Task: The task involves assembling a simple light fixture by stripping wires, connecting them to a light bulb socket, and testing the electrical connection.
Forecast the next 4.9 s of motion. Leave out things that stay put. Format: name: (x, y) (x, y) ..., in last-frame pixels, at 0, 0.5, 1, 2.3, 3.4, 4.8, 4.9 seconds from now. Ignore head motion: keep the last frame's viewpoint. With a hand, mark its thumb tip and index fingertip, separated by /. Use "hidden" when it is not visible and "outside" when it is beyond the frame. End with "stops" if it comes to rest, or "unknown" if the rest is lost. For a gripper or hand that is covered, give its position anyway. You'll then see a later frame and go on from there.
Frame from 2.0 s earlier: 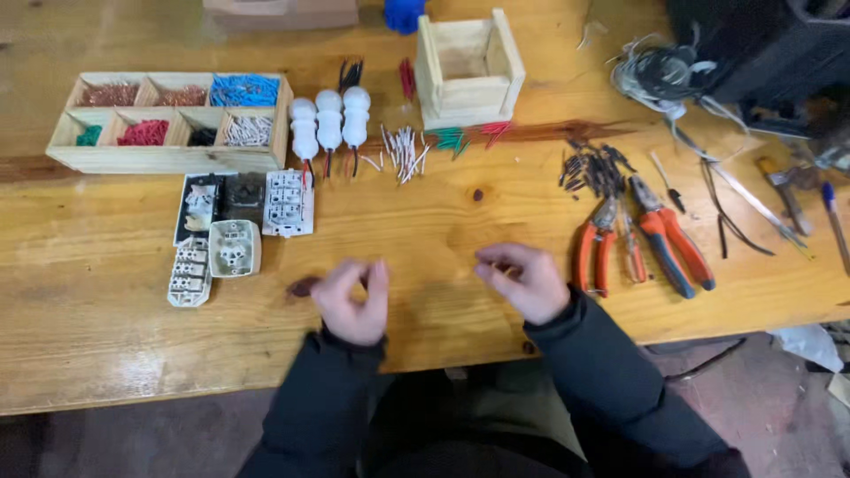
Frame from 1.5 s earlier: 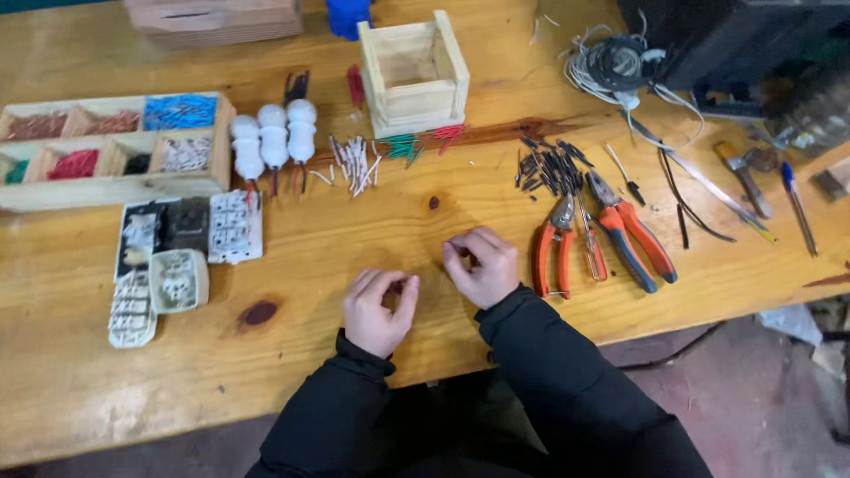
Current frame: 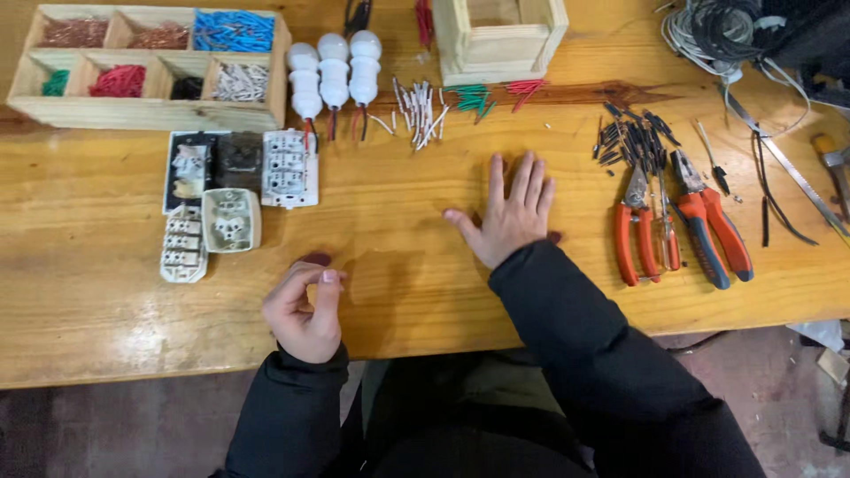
left hand: (327, 263)/(343, 280) (257, 310)/(278, 330) (237, 334)/(257, 353) (197, 393)/(235, 406) (346, 332)/(348, 283) (530, 247)/(538, 193) (528, 252)/(534, 193)
right hand: (445, 216)/(499, 155) (317, 302)/(319, 234) (383, 296)/(416, 230) (214, 339)/(210, 313) (426, 321)/(396, 281) (541, 239)/(563, 192) (541, 252)/(548, 202)

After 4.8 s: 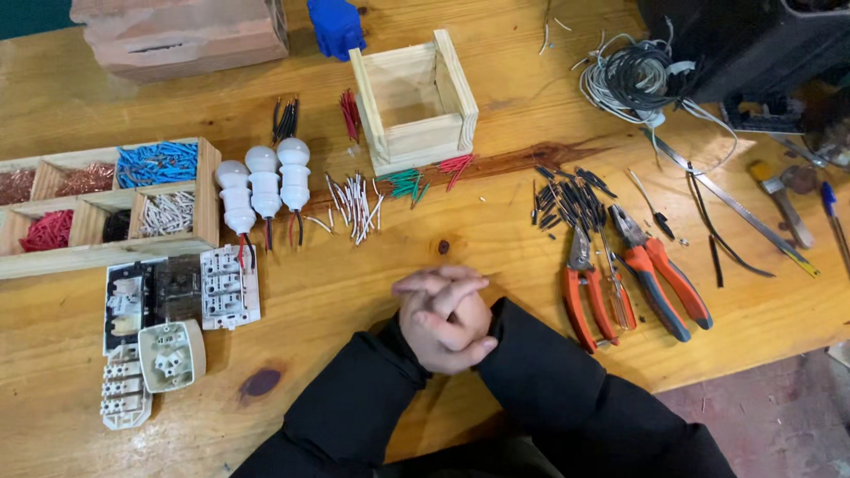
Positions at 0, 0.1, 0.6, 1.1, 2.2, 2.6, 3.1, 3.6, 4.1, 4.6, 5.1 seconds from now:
short white wire with black end: (651, 204) (651, 204) (651, 204) (651, 204) (651, 204) (647, 204) (631, 256) (659, 281) (664, 283) (652, 288) (651, 295)
orange and grey handled pliers: (652, 266) (652, 266) (652, 266) (652, 266) (652, 266) (652, 266) (652, 266) (649, 270) (690, 295) (692, 312) (687, 314)
left hand: (477, 338)/(474, 285) (474, 347)/(468, 288) (461, 352)/(456, 316) (460, 337)/(458, 276) (600, 313)/(594, 314) (605, 292)/(598, 304) (634, 267)/(641, 250) (661, 282)/(671, 283) (672, 287)/(679, 279) (664, 293)/(673, 288) (665, 299)/(675, 298)
right hand: (490, 323)/(496, 283) (492, 337)/(485, 293) (494, 336)/(453, 308) (416, 347)/(388, 322) (663, 275)/(671, 264) (655, 233)/(663, 220) (633, 307)/(641, 294) (642, 306)/(660, 295) (679, 348)/(683, 348) (697, 352)/(711, 355) (695, 343)/(717, 351)

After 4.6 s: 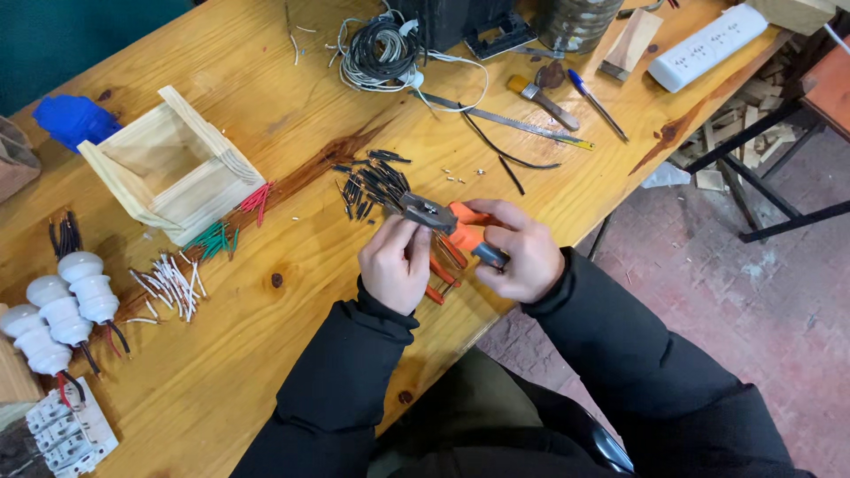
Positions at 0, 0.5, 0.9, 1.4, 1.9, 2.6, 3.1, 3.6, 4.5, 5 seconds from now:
short white wire with black end: (416, 223) (414, 231) (414, 233) (423, 238) (428, 239) (432, 228) (419, 219) (354, 255) (278, 294) (258, 305)
orange and grey handled pliers: (460, 226) (461, 229) (461, 228) (469, 235) (471, 226) (488, 181) (488, 179) (454, 195) stops
orange handled cutting shears: (433, 272) (433, 272) (433, 272) (433, 272) (433, 272) (433, 272) (433, 272) (433, 272) (405, 245) (368, 240)
left hand: (426, 222)/(433, 215) (425, 228)/(435, 222) (426, 227)/(434, 223) (429, 230)/(438, 227) (440, 236)/(451, 248) (434, 227)/(445, 229) (417, 227)/(428, 222) (354, 267)/(369, 249) (276, 302)/(290, 282) (258, 311)/(272, 305)
right hand: (481, 255)/(489, 253) (481, 248)/(494, 246) (475, 231)/(473, 204) (462, 240)/(469, 222) (477, 227)/(474, 205) (476, 202)/(481, 199) (475, 200)/(479, 183) (452, 216)/(464, 178) (400, 273)/(416, 236) (363, 256)/(367, 224)

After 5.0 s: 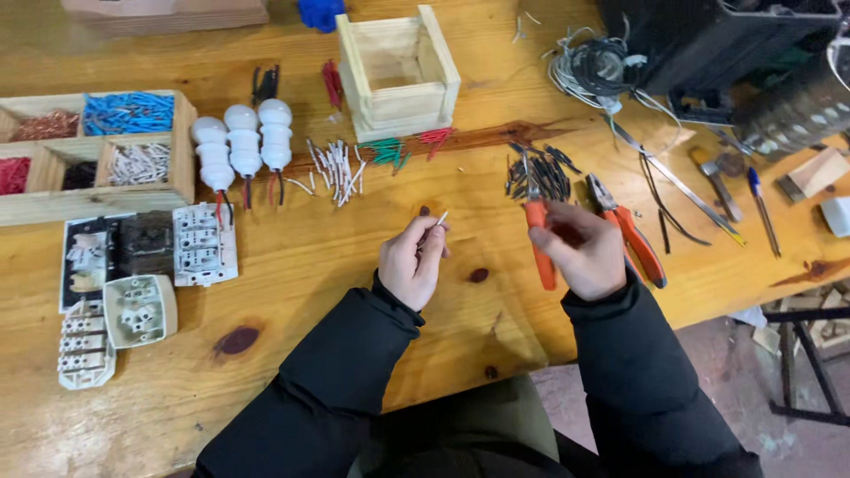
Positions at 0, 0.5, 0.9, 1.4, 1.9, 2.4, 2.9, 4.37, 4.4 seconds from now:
short white wire with black end: (438, 223) (387, 200) (407, 202) (405, 204) (407, 212) (409, 215) (411, 213) (418, 223) (418, 223)
orange handled cutting shears: (537, 220) (362, 114) (399, 134) (386, 157) (391, 150) (404, 158) (400, 161) (405, 148) (403, 146)
left hand: (437, 228)/(449, 230) (386, 205)/(398, 205) (406, 206)/(413, 196) (406, 208)/(410, 204) (406, 214)/(412, 209) (406, 214)/(414, 213) (409, 215)/(416, 214) (420, 225)/(421, 221) (420, 226)/(422, 222)
right hand: (531, 231)/(545, 206) (470, 185)/(424, 174) (440, 224)/(439, 186) (418, 228)/(418, 204) (422, 233)/(422, 210) (426, 239)/(423, 212) (428, 239)/(423, 215) (441, 224)/(435, 217) (441, 224)/(434, 217)

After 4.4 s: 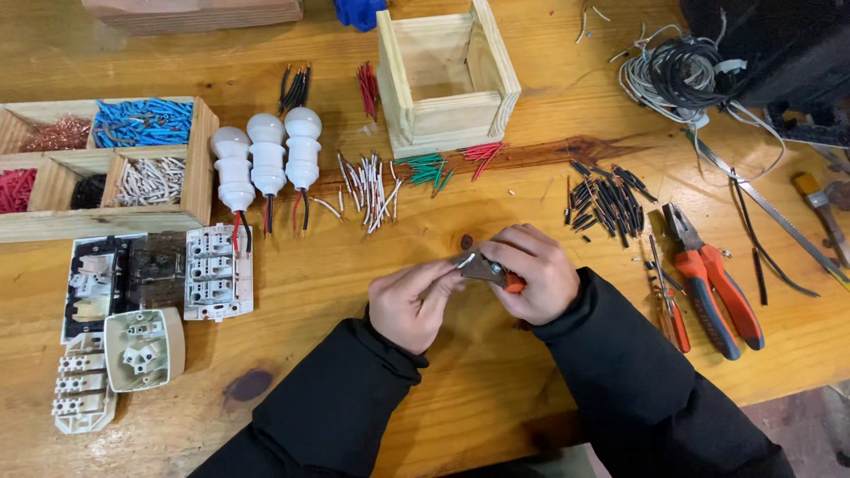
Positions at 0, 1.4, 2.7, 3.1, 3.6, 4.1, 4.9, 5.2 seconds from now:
short white wire with black end: (460, 266) (463, 279) (459, 273) (457, 273) (456, 272) (467, 291) (463, 302) (457, 272)
orange handled cutting shears: (499, 276) (500, 283) (498, 282) (496, 283) (495, 282) (507, 291) (505, 295) (500, 280)
left hand: (462, 269)/(465, 264) (460, 276)/(477, 304) (462, 278)/(469, 274) (470, 281)/(461, 275) (462, 273)/(455, 272) (468, 289)/(479, 305) (465, 292)/(474, 315) (464, 277)/(466, 268)
right hand: (486, 265)/(479, 255) (481, 273)/(473, 264) (481, 271)/(475, 261) (477, 275)/(474, 263) (479, 276)/(474, 261) (487, 281)/(479, 273) (486, 284)/(477, 277) (487, 274)/(478, 262)

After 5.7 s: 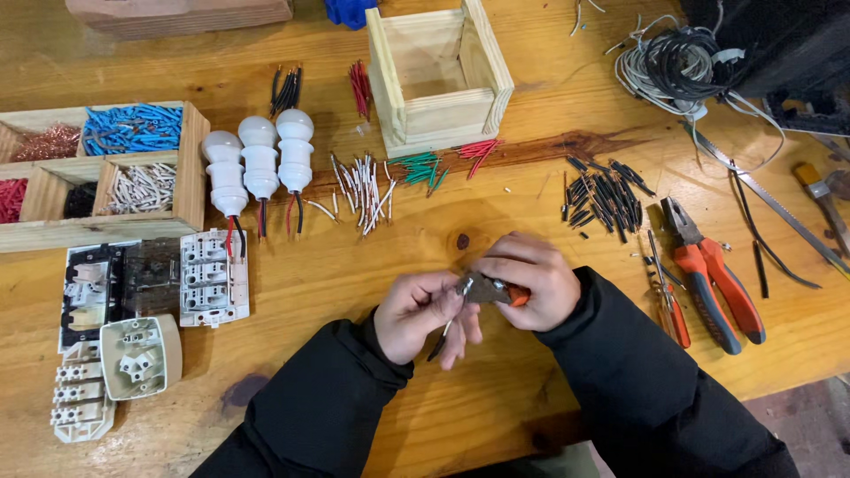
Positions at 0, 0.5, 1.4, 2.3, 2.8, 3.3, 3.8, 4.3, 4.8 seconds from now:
short white wire with black end: (454, 313) (459, 279) (464, 293) (464, 296) (455, 277) (463, 285) (463, 285) (465, 294) (451, 264)
orange handled cutting shears: (502, 292) (496, 287) (501, 293) (502, 297) (495, 284) (500, 289) (500, 288) (515, 272) (578, 228)
left hand: (463, 295)/(475, 315) (474, 288)/(465, 275) (464, 294)/(469, 314) (464, 297)/(471, 317) (454, 278)/(468, 280) (462, 287)/(474, 302) (465, 291)/(478, 302) (468, 300)/(487, 271) (449, 266)/(468, 278)
right hand: (484, 293)/(473, 274) (480, 279)/(472, 265) (481, 292)/(470, 276) (482, 295)/(468, 281) (483, 272)/(471, 264) (477, 281)/(473, 274) (477, 282)/(473, 271) (485, 267)/(483, 257) (579, 212)/(550, 216)

